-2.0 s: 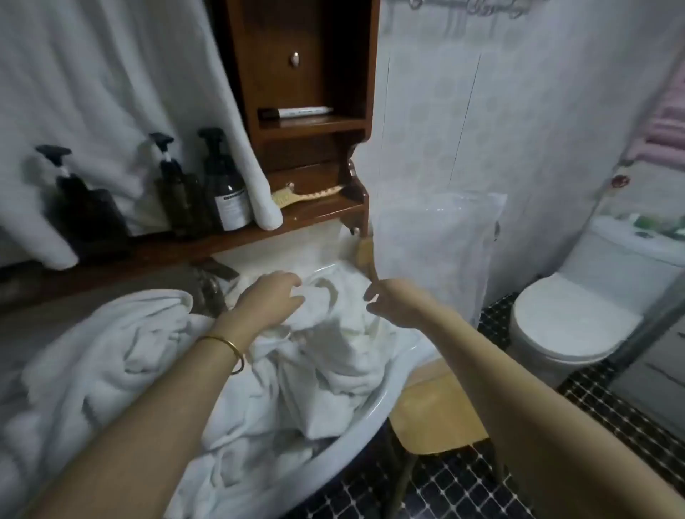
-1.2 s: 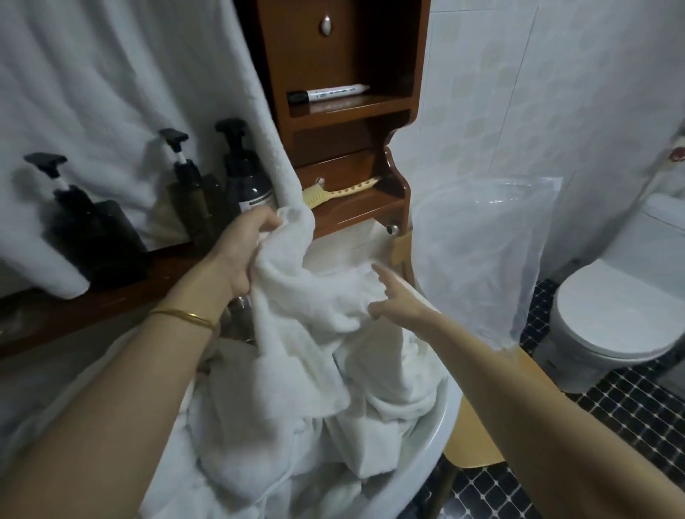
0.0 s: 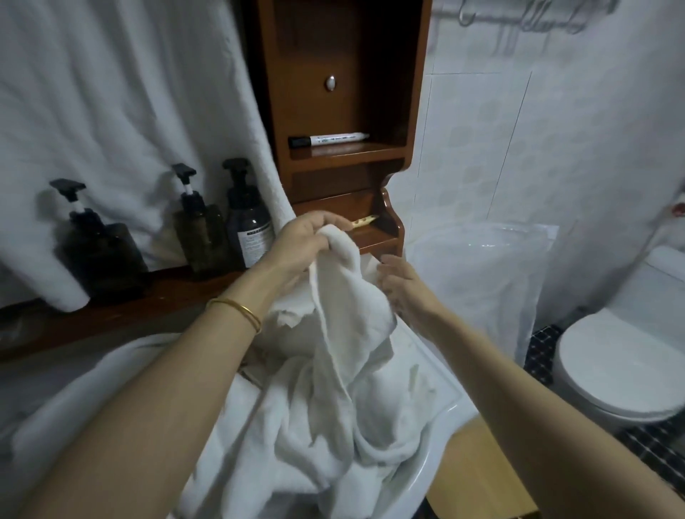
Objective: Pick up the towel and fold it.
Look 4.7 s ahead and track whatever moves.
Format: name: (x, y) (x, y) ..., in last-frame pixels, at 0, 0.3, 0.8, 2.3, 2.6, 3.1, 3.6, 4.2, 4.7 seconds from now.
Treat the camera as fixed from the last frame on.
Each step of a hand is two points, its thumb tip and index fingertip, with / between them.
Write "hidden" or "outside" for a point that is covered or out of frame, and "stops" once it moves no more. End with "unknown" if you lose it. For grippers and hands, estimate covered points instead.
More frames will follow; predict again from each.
white towel: (337, 380) (336, 365) (358, 345) (364, 347) (382, 369) (378, 358) (396, 362) (412, 369) (398, 375)
left hand: (327, 243)/(352, 227) (323, 197)/(339, 187) (364, 185)/(353, 211) (290, 160)/(301, 162) (386, 266)/(367, 199) (307, 206)/(311, 206) (377, 222)/(381, 227) (413, 275)/(418, 237) (376, 235)/(378, 218)
right hand: (376, 284)/(373, 260) (339, 283)/(339, 248) (391, 206)/(372, 188) (376, 268)/(374, 272) (383, 256)/(374, 255) (428, 293)/(439, 307) (404, 245)/(414, 242) (418, 246)/(420, 248) (453, 310)/(454, 314)

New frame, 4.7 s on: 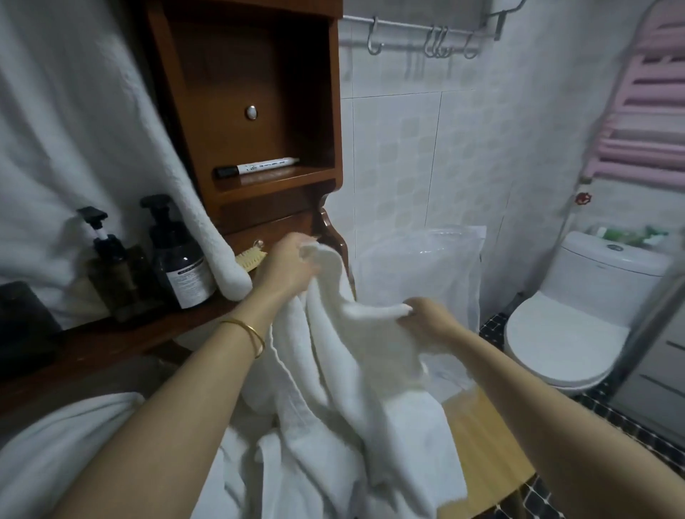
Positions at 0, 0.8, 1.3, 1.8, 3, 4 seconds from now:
white towel: (353, 396) (350, 415) (333, 407) (336, 390) (355, 245) (337, 301)
left hand: (314, 257)/(314, 239) (335, 301)/(337, 296) (287, 265)/(292, 258) (310, 250)/(331, 252) (371, 18)/(377, 38) (351, 124)/(337, 141)
right hand: (400, 319)/(402, 322) (341, 319)/(336, 312) (329, 300)/(332, 301) (324, 256)/(331, 261) (373, 121)/(353, 132) (388, 203)/(385, 199)

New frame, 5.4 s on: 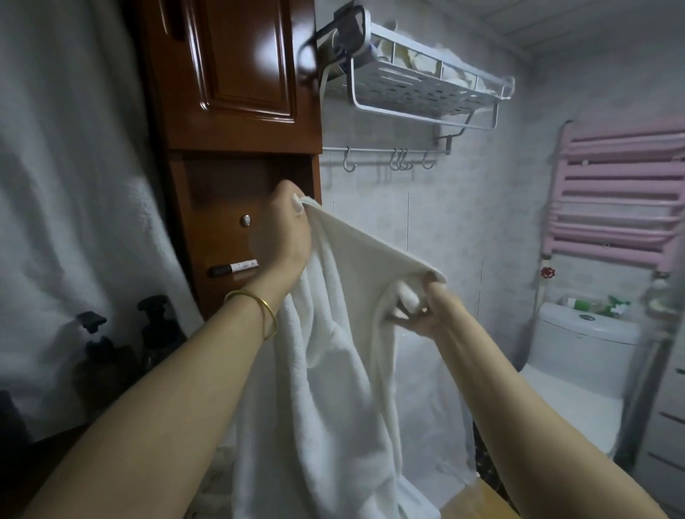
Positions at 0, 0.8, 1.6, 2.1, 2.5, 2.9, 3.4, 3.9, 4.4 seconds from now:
white towel: (332, 369) (362, 347) (353, 472) (337, 500) (335, 503) (336, 505) (349, 441) (395, 354) (612, 341)
left hand: (288, 202)/(298, 200) (309, 199)/(319, 188) (340, 327)/(323, 341) (324, 330)/(344, 366) (322, 362)/(336, 364) (345, 374)/(342, 351) (315, 286)/(330, 282) (357, 188)/(382, 172) (504, 143)/(537, 115)
right hand: (416, 269)/(409, 280) (438, 203)/(452, 229) (376, 363)/(372, 364) (336, 381)/(351, 395) (339, 377)/(356, 404) (341, 371)/(370, 395) (378, 357)/(397, 370) (520, 285)/(531, 294) outside

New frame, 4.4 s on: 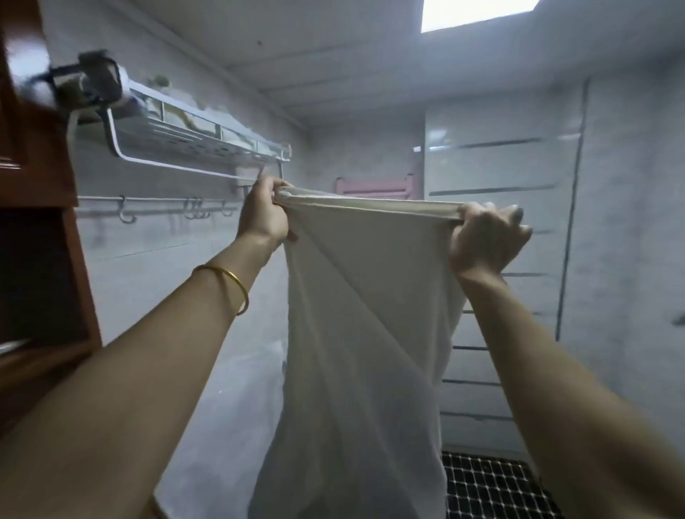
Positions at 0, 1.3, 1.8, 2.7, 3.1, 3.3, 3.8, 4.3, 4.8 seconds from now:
white towel: (364, 348) (417, 481) (391, 486) (326, 481) (324, 485) (327, 484) outside outside outside
left hand: (271, 204)/(291, 184) (335, 352)/(346, 348) (312, 339)/(316, 339) (264, 339)/(270, 344) (275, 325)/(281, 327) (272, 329)/(278, 332) (269, 383)/(272, 392) (320, 453)/(306, 428) (313, 480)/(316, 445)
right hand: (476, 222)/(466, 214) (494, 385)/(511, 371) (474, 381)/(476, 390) (413, 410)/(405, 419) (386, 461)/(380, 462) (376, 461)/(367, 455) (442, 386)/(444, 393) (459, 422)/(455, 403) (468, 410)/(455, 398)

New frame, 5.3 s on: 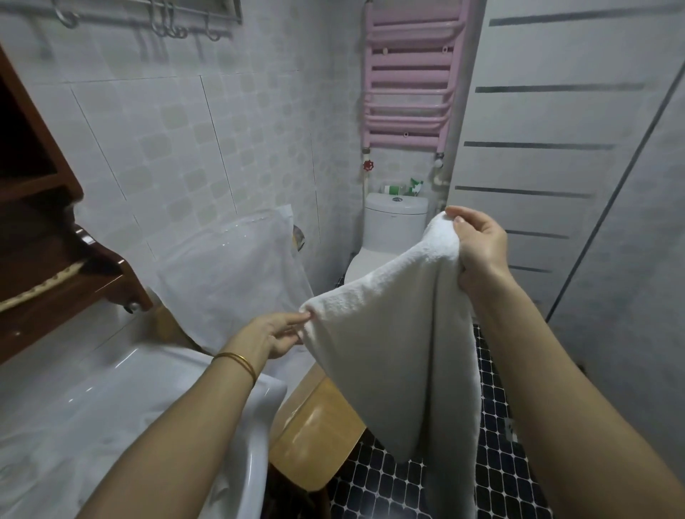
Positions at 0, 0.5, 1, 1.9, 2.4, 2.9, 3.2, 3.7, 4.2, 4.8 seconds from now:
white towel: (407, 348) (395, 358) (369, 376) (359, 344) (342, 336) (344, 338) (372, 325) (395, 351) (371, 364) (350, 340)
left hand: (313, 320)/(316, 322) (302, 296)/(303, 291) (308, 320)/(316, 308) (311, 251)/(314, 250) (300, 241)/(300, 242) (274, 258)/(275, 259) (269, 274)/(277, 282) (296, 297)/(322, 323) (298, 278)/(286, 266) (304, 246)/(292, 238)
right hand: (458, 223)/(446, 210) (480, 241)/(471, 230) (481, 285)/(469, 278) (465, 261)/(459, 302) (405, 325)/(424, 288) (430, 269)/(430, 259) (417, 229)/(415, 218) (441, 225)/(434, 229) (442, 282)/(435, 294) (416, 346)/(395, 346)

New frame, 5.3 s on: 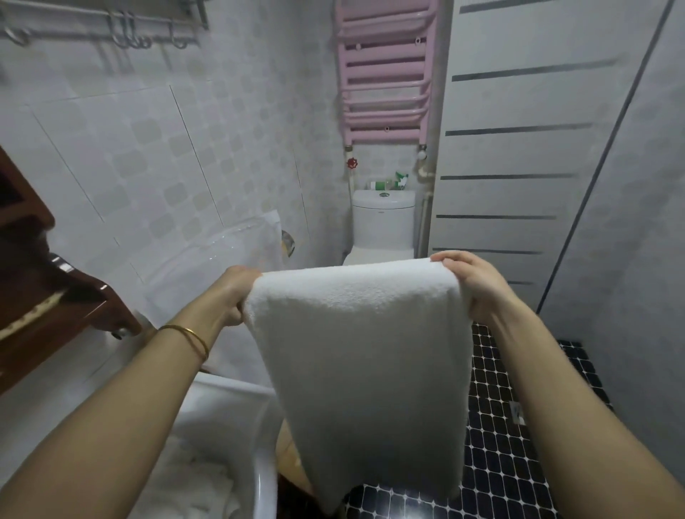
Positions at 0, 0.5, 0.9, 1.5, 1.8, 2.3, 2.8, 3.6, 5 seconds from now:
white towel: (369, 369) (353, 366) (359, 348) (386, 360) (386, 347) (367, 362) (349, 357) (384, 363) (356, 338)
left hand: (266, 288)/(266, 285) (276, 301)/(277, 304) (269, 303)/(271, 307) (278, 332)/(285, 305) (277, 289)/(282, 285) (285, 256)/(299, 261) (281, 249)/(295, 253) (289, 297)/(309, 314) (273, 322)/(273, 279)
right hand: (442, 262)/(433, 260) (430, 288)/(427, 261) (415, 258)/(430, 255) (435, 241)/(433, 243) (458, 239)/(447, 247) (463, 266)/(448, 284) (419, 320)/(404, 328) (450, 259)/(439, 267) (428, 267)/(432, 254)

